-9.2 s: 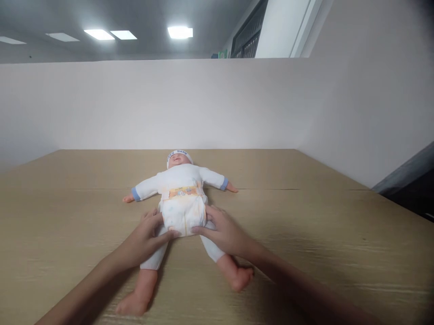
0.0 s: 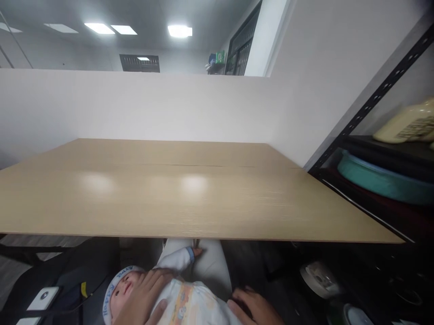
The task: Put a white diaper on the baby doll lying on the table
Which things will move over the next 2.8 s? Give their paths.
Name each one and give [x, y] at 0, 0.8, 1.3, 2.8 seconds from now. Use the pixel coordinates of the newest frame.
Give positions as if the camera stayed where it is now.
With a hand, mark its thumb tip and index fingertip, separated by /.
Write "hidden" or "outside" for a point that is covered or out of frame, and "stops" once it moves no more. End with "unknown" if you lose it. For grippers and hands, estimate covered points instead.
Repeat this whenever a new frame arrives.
baby doll in a white diaper: [183, 302] [172, 314] [170, 320] [166, 323]
left hand: [166, 303]/[175, 276] [175, 294]/[186, 281] [168, 295]/[177, 277] unknown
right hand: [232, 299]/[230, 302] outside outside outside

